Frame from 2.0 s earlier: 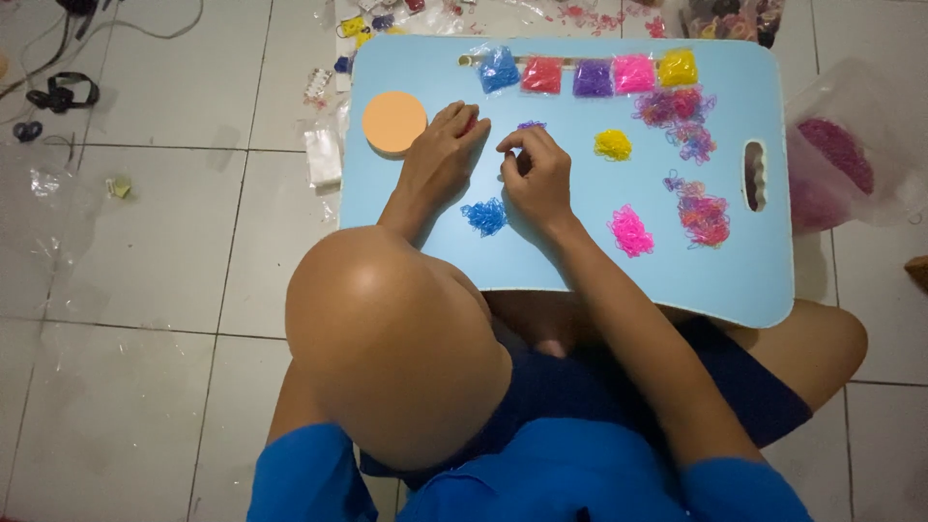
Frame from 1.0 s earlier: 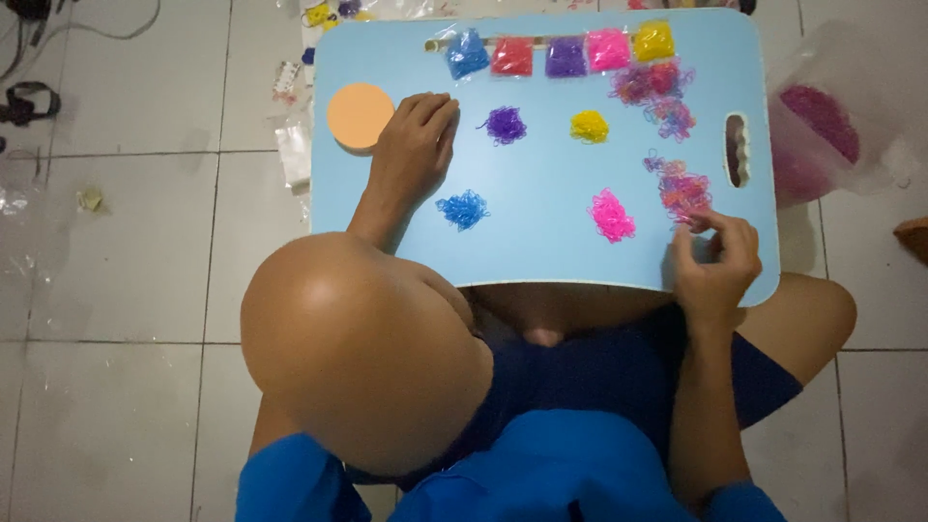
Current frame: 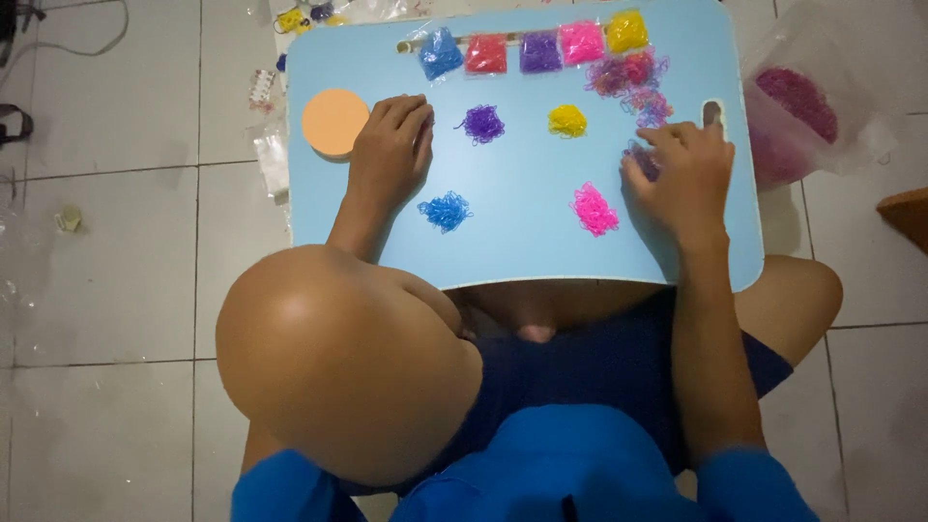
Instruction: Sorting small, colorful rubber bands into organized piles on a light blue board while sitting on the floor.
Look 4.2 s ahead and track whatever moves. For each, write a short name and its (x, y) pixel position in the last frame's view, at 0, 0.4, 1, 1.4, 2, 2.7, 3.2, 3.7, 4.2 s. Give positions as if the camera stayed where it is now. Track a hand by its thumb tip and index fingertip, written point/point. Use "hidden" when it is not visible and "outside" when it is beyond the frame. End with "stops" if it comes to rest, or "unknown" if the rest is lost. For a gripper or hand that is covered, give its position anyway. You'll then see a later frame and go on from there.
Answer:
pile of mixed pink and multicolored rubber bands: (651, 171) (659, 179) (667, 188) stops
right hand: (628, 157)/(640, 130) (662, 159)/(664, 143) (671, 116)/(669, 103) (675, 117)/(677, 112) (680, 102)/(678, 91) (672, 118)/(677, 116) (675, 118)/(676, 113) (661, 123)/(664, 117) (677, 116)/(676, 116)

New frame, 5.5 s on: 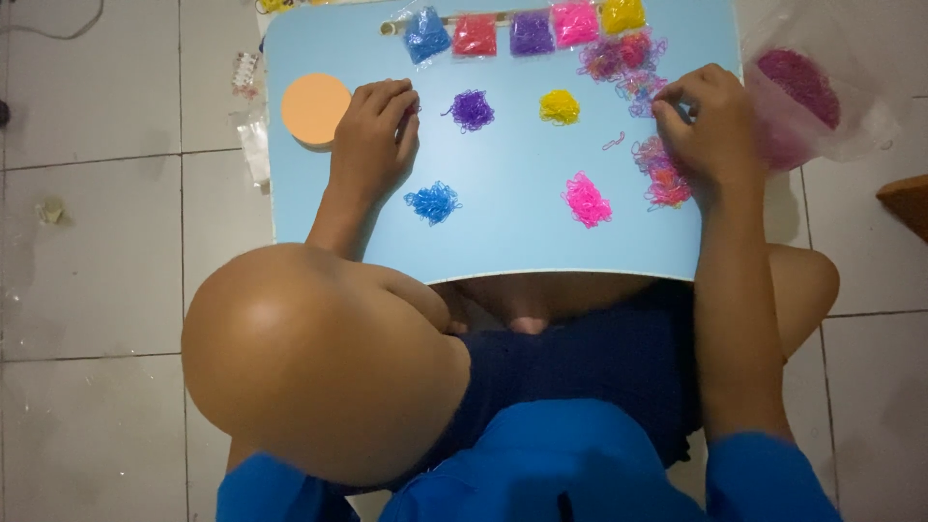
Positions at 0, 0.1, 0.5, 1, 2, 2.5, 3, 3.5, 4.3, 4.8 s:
right hand: (659, 106)/(664, 100) (661, 103)/(669, 99) (667, 105)/(670, 108) (670, 105)/(674, 102) (664, 109)/(667, 105) (670, 107)/(674, 106) (659, 105)/(668, 94) (651, 108)/(660, 93) (496, 89)/(490, 78) (457, 103)/(449, 100)

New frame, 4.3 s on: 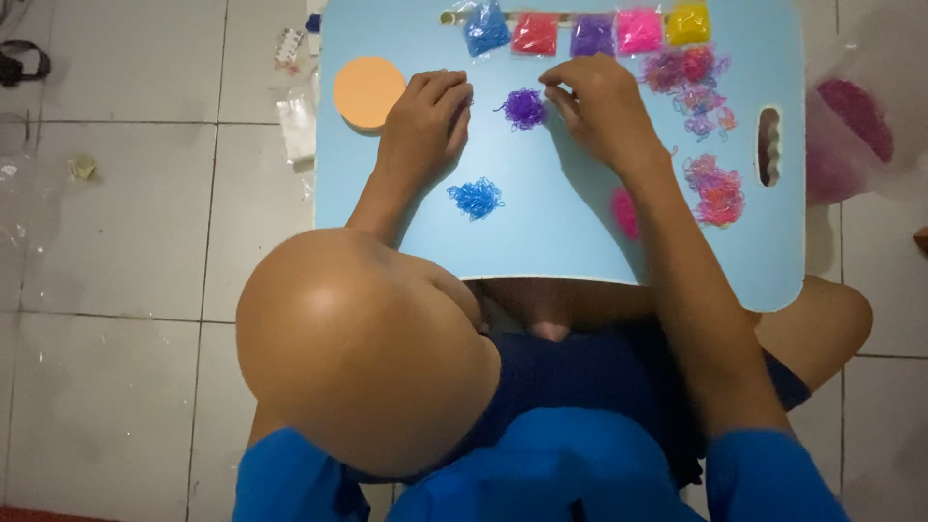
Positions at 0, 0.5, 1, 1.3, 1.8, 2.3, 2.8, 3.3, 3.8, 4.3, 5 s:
right hand: (551, 91)/(547, 80) (510, 102)/(503, 98) (620, 137)/(619, 106) (709, 197)/(719, 178) (694, 182)/(697, 171) (703, 176)/(709, 166) (675, 160)/(675, 147) (610, 110)/(611, 101) (608, 121)/(611, 110) (610, 121)/(610, 110) (711, 233)/(719, 218)

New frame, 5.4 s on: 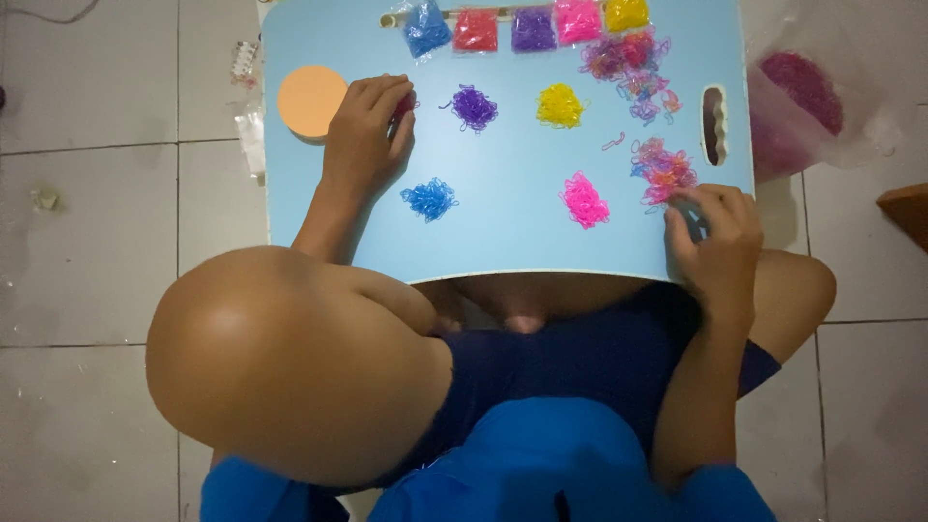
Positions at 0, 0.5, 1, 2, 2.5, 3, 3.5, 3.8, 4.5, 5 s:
right hand: (671, 213)/(676, 193) (672, 200)/(672, 188) (672, 189)/(679, 184) (617, 196)/(613, 184) (588, 215)/(595, 177) (578, 237)/(591, 172) (552, 194)/(555, 175) (561, 197)/(561, 168) (631, 173)/(648, 163) (644, 168)/(643, 161)

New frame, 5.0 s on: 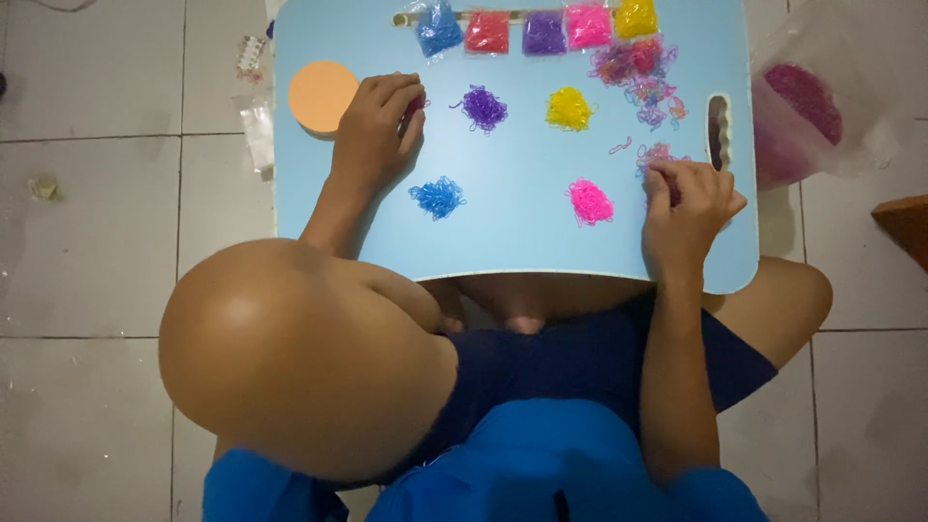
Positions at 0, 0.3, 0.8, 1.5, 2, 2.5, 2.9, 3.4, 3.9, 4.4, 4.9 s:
single pinkish-red rubber band: (621, 146) (621, 146) (621, 146) (621, 146) (621, 146) (621, 146) (621, 146) (621, 146) (615, 147) (609, 147) (438, 122)
left hand: (416, 117)/(421, 95) (416, 114)/(421, 92) (418, 111)/(423, 87) (409, 99)/(404, 47) (420, 104)/(418, 71) (434, 119)/(430, 76) (438, 111)/(429, 85) (390, 94)/(371, 48) (395, 98)/(395, 79) (392, 100)/(394, 81) (424, 127)/(430, 106)
right hand: (649, 171)/(649, 164) (655, 173)/(652, 163) (553, 195)/(552, 188) (419, 213)/(439, 156) (429, 207)/(421, 185) (429, 209)/(419, 190) (432, 205)/(425, 189) (434, 215)/(417, 185) (537, 162)/(532, 139) (618, 154)/(616, 145) (449, 126)/(449, 111)

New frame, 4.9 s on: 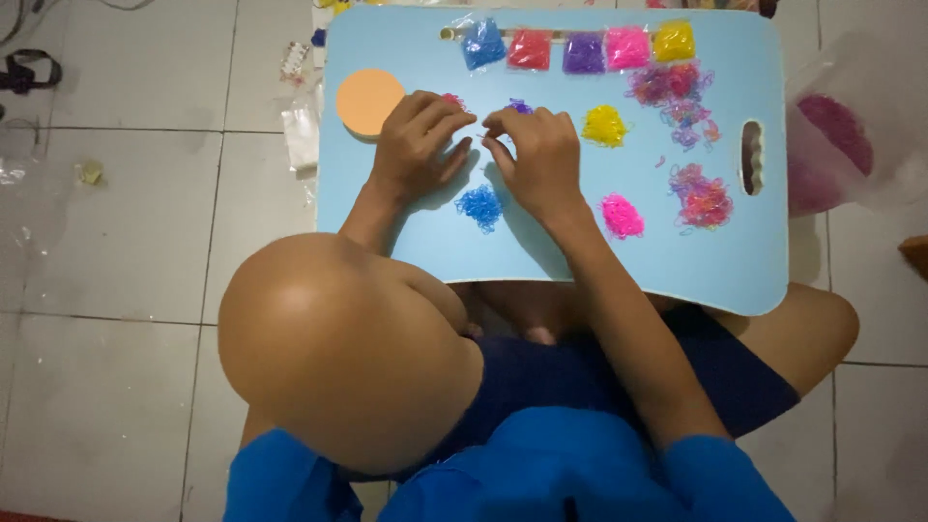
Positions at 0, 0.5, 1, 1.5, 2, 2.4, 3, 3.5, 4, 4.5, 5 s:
pile of mixed pink and multicolored rubber bands: (702, 197) (702, 197) (702, 197) (702, 197) (702, 197) (702, 197) (696, 196) (696, 194) (693, 191) (683, 188) (680, 176)
left hand: (462, 137)/(472, 117) (435, 105)/(439, 91) (435, 101)/(438, 87) (453, 122)/(440, 82) (450, 119)/(441, 84) stops
right hand: (488, 137)/(490, 123) (487, 150)/(491, 122) (692, 150)/(685, 131) (651, 164)/(654, 163) (714, 157)/(712, 143) (689, 215)/(703, 196) (721, 203)/(722, 184) (719, 231)/(729, 212) (718, 215)/(735, 192) (653, 208)/(695, 161) (669, 171)/(680, 157)

